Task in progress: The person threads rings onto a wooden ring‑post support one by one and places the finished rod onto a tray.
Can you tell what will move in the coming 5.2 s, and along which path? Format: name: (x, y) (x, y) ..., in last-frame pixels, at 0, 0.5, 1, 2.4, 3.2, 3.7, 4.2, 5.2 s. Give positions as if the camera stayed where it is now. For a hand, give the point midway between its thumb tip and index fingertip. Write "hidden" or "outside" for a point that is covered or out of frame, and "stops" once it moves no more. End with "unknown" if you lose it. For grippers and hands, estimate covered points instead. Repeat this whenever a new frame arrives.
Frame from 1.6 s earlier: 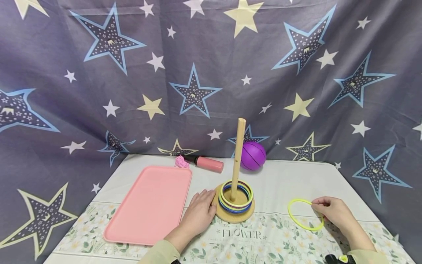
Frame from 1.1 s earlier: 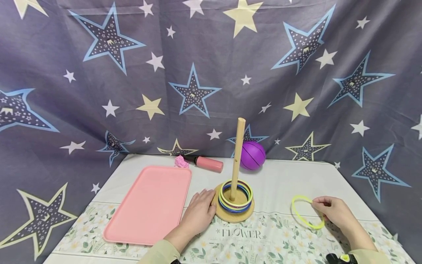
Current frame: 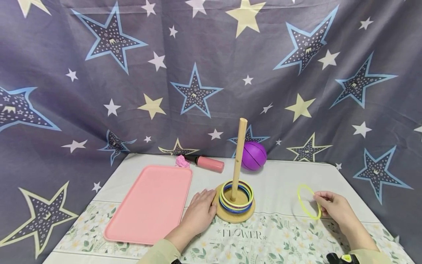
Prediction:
yellow plastic ring: (309, 202) (307, 187) (303, 167) (271, 133) (251, 133) (245, 142) (243, 152) (241, 172)
right hand: (309, 195) (305, 181) (302, 161) (274, 126) (255, 125) (250, 134) (248, 144) (245, 163)

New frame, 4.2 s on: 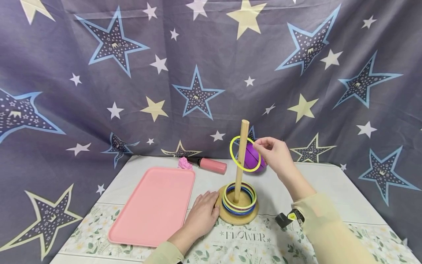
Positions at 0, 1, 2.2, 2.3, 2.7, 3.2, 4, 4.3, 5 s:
yellow plastic ring: (245, 153) (243, 173) (241, 190) (241, 190) (240, 194) stops
right hand: (250, 145) (248, 164) (246, 180) (246, 181) (245, 183) (245, 184) (244, 177) (242, 175) (242, 167)

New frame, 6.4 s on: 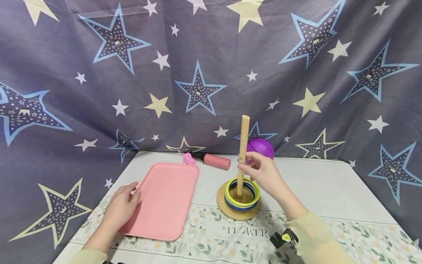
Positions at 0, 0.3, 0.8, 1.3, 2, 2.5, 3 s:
yellow plastic ring: (242, 191) (242, 191) (241, 191) (228, 185) (214, 182) (205, 179) (191, 178)
wooden ring post with stacked rings: (240, 182) (240, 182) (239, 181) (226, 175) (212, 172) (202, 170) (188, 170)
left hand: (136, 185) (132, 191) (129, 195) stops
right hand: (234, 162) (234, 162) (232, 161) (218, 153) (203, 150) (194, 147) (180, 146)

